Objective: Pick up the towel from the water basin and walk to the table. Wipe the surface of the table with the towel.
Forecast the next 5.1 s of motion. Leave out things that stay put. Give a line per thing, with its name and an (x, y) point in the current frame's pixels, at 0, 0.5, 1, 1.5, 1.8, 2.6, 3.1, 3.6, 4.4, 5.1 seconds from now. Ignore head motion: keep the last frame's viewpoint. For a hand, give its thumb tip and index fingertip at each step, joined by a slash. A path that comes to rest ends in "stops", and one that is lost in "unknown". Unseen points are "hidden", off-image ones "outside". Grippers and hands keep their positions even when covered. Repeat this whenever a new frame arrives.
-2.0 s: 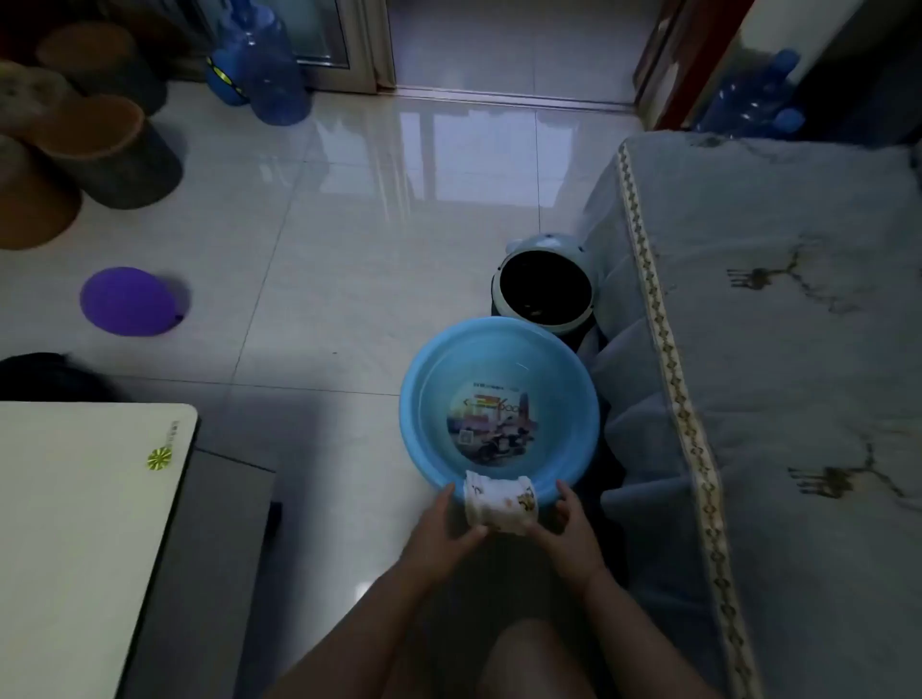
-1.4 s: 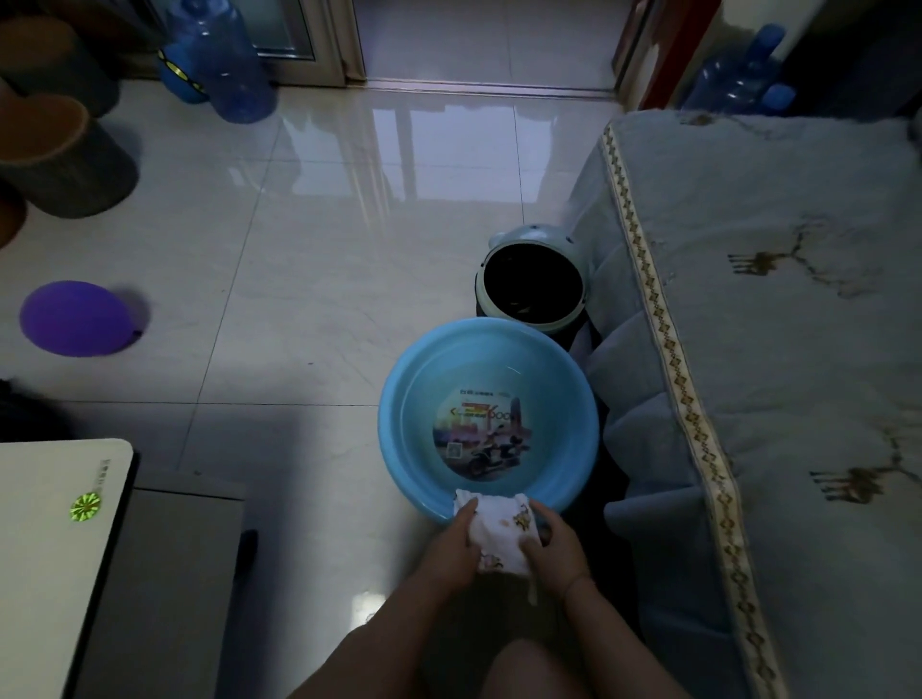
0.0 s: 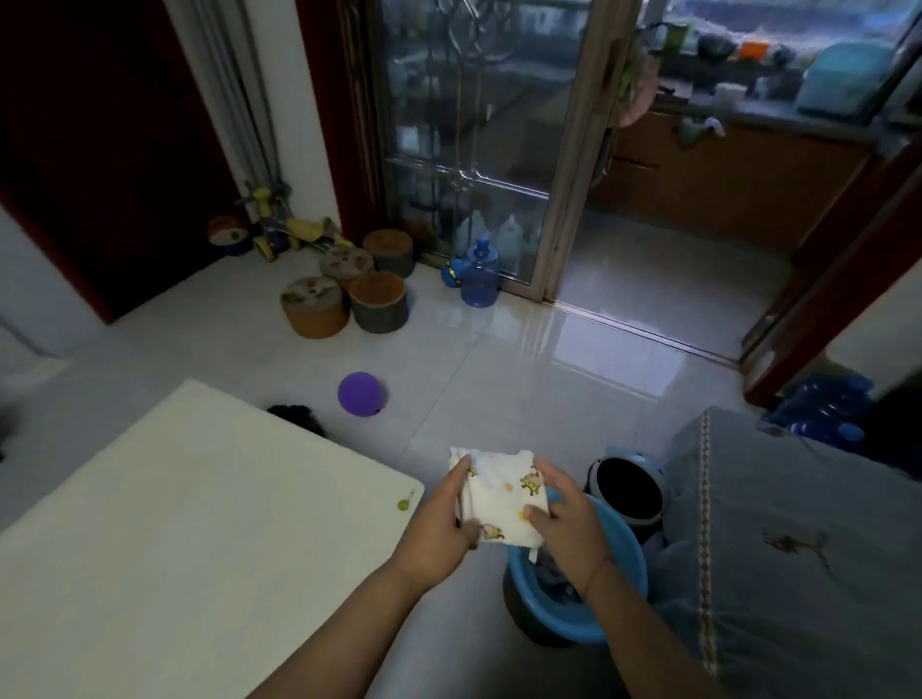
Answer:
white patterned towel: (501, 496) outside outside hidden hidden hidden outside outside outside outside
left hand: (474, 523)/(469, 453) outside outside unknown
right hand: (529, 512)/(531, 463) outside/(286, 657) outside unknown

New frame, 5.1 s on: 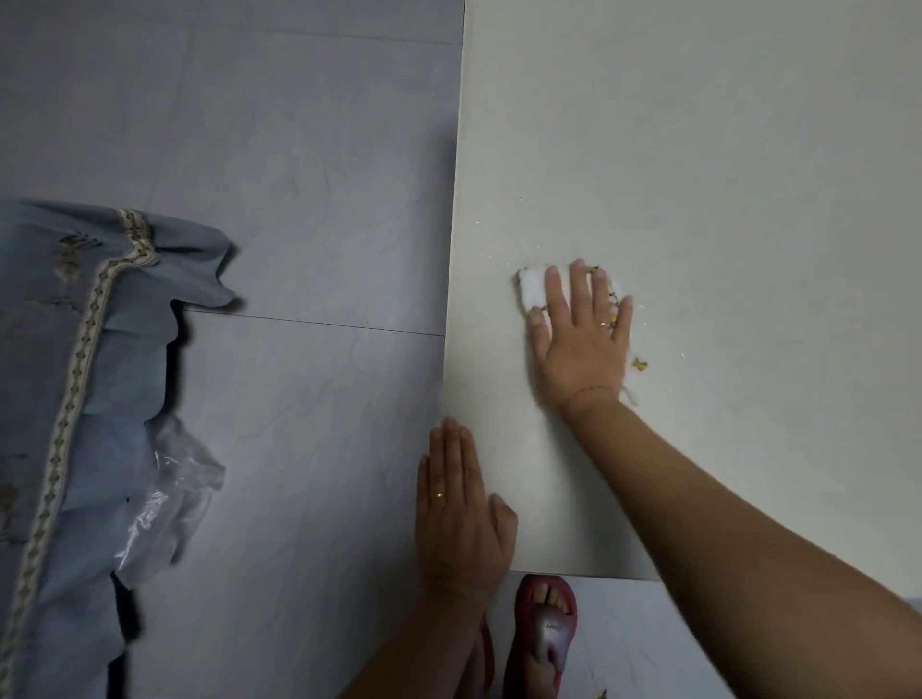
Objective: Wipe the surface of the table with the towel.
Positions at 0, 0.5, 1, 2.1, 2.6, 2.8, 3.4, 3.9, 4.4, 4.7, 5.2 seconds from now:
white patterned towel: (569, 308) (548, 286) (525, 245) (537, 186) (558, 140) (493, 166) (547, 98) (556, 62) (534, 38) (558, 10) outside
left hand: (492, 499)/(459, 431) (493, 489)/(462, 424) (507, 340)/(471, 286) (503, 350)/(469, 297) (516, 278)/(480, 232) (517, 281)/(479, 238) (503, 205)/(473, 161) (508, 205)/(481, 158) (511, 206)/(484, 160) (534, 149)/(499, 103) (533, 153)/(500, 106)
right hand: (541, 314)/(557, 270) (518, 291)/(532, 246) (494, 248)/(514, 203) (515, 193)/(513, 157) (537, 142)/(550, 99) (468, 181)/(459, 148) (525, 103)/(524, 72) (534, 60)/(548, 24) (504, 39)/(518, 3) (537, 7)/outside outside

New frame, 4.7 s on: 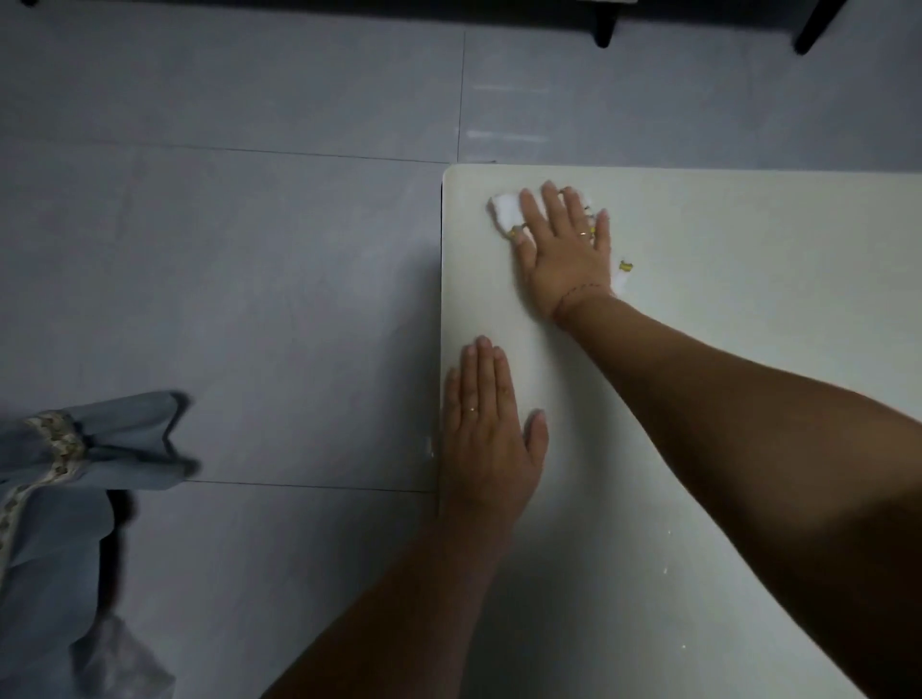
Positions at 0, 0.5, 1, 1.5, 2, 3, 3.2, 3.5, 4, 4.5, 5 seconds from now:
white patterned towel: (549, 232) (598, 194) (629, 216) (602, 266) (604, 340) (602, 455) (692, 458) (647, 502) (691, 526) (719, 611) outside
left hand: (532, 411)/(488, 351) (531, 413)/(489, 353) (529, 412)/(490, 353) (528, 412)/(489, 352) (561, 526)/(519, 464) (551, 520)/(519, 457) (550, 521)/(518, 458) (549, 523)/(519, 460) outside/(558, 634) outside outside
right hand: (525, 233)/(531, 191) (569, 195)/(581, 157) (600, 218)/(620, 180) (571, 274)/(588, 231) (571, 353)/(587, 304) (577, 488)/(578, 429) (664, 467)/(680, 416) (626, 529)/(626, 467) (662, 543)/(670, 479) (685, 629)/(697, 560) outside/(741, 638)

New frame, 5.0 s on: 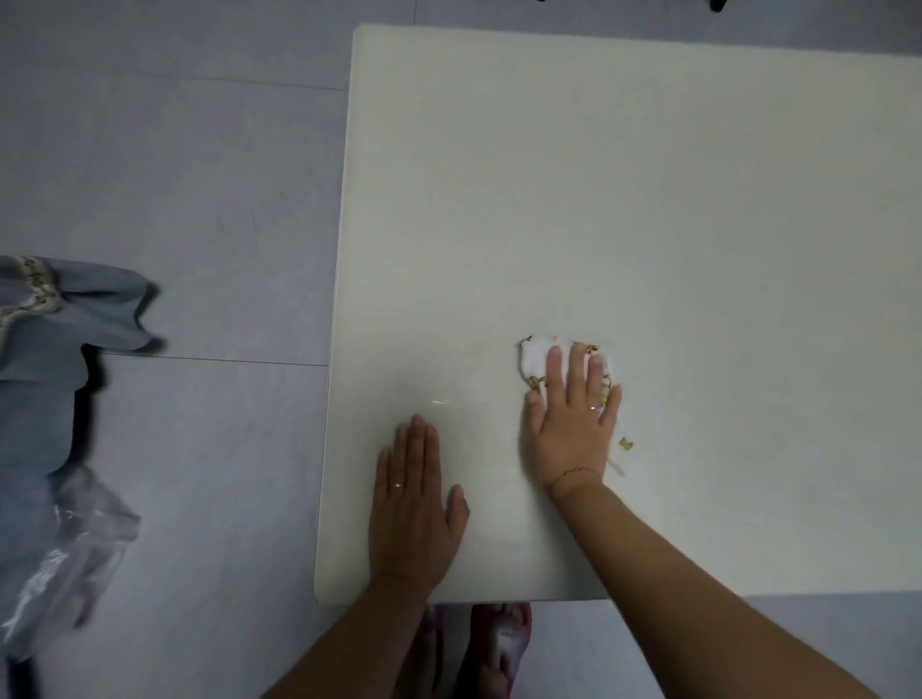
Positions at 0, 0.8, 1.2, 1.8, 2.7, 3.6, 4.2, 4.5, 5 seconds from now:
white patterned towel: (568, 383) (511, 512) (600, 524) (613, 514) (599, 407) (614, 323) (549, 276) (603, 236) (594, 196)
left hand: (451, 486)/(423, 431) (466, 527)/(438, 479) (467, 539)/(441, 482) (521, 497)/(485, 453) (511, 486)/(485, 435) (529, 413)/(502, 370) (526, 364)/(502, 317) stops
right hand: (539, 392)/(559, 350) (479, 525)/(494, 476) (570, 531)/(581, 479) (578, 513)/(600, 465) (565, 412)/(587, 366) (584, 324)/(605, 288) (521, 283)/(532, 244) (578, 234)/(604, 200) (562, 199)/(589, 166)

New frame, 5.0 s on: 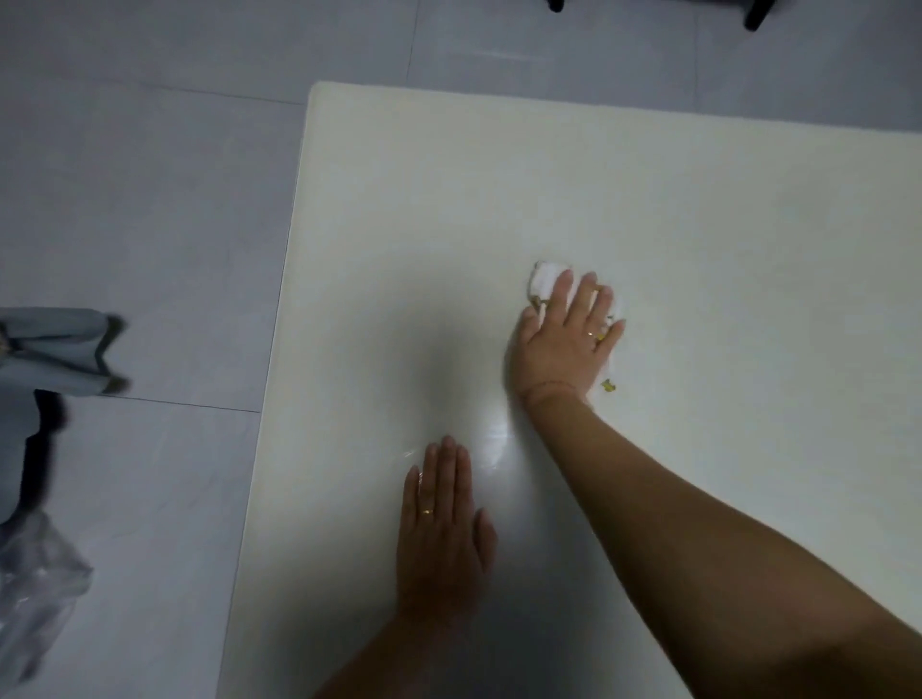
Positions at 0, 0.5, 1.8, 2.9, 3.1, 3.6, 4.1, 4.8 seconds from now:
white patterned towel: (572, 308) (562, 261) (583, 166) (643, 130) (581, 153) (601, 204) (608, 238) (703, 261)
left hand: (475, 511)/(456, 453) (502, 394)/(479, 344) (520, 303)/(486, 257) (529, 309)/(506, 264) (566, 345)/(538, 302) stops
right hand: (534, 309)/(569, 270) (525, 265)/(552, 223) (558, 173)/(576, 133) (612, 132)/(642, 101) (557, 168)/(562, 130) (577, 222)/(579, 186) (580, 258)/(585, 218) (677, 265)/(690, 228)

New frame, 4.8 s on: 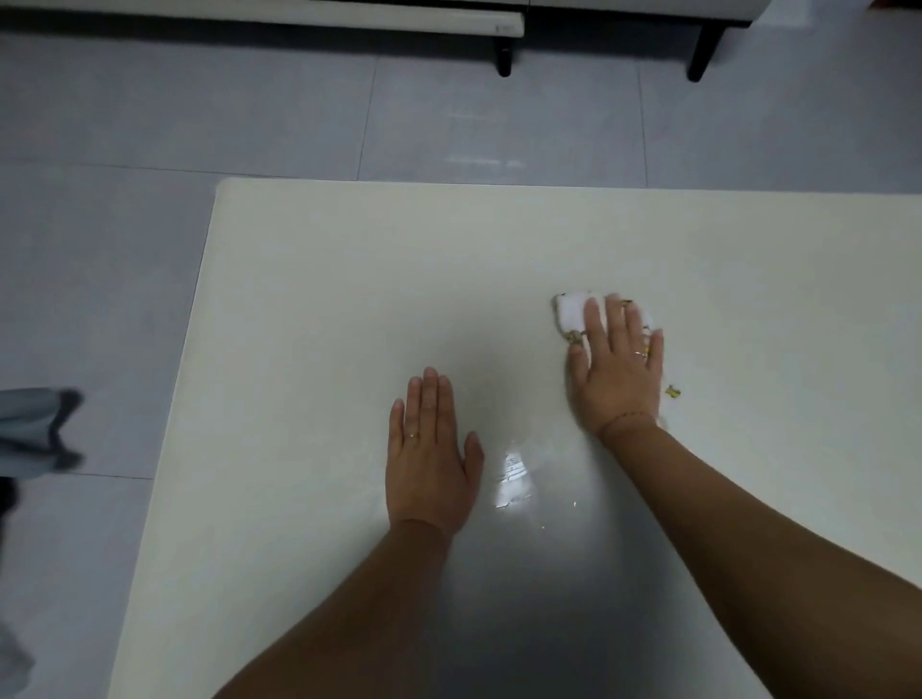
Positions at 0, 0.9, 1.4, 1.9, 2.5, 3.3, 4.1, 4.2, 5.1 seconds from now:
white patterned towel: (606, 336) (609, 438) (626, 490) (618, 542) (619, 599) outside outside outside outside
left hand: (466, 432)/(437, 382) (489, 566)/(459, 502) (479, 572)/(459, 504) (484, 692)/(457, 611) (474, 692)/(456, 615) outside outside outside outside
right hand: (578, 342)/(594, 302) (582, 454)/(587, 404) (596, 504)/(608, 450) (588, 558)/(599, 499) (583, 613)/(615, 557) outside outside outside outside/(639, 681)

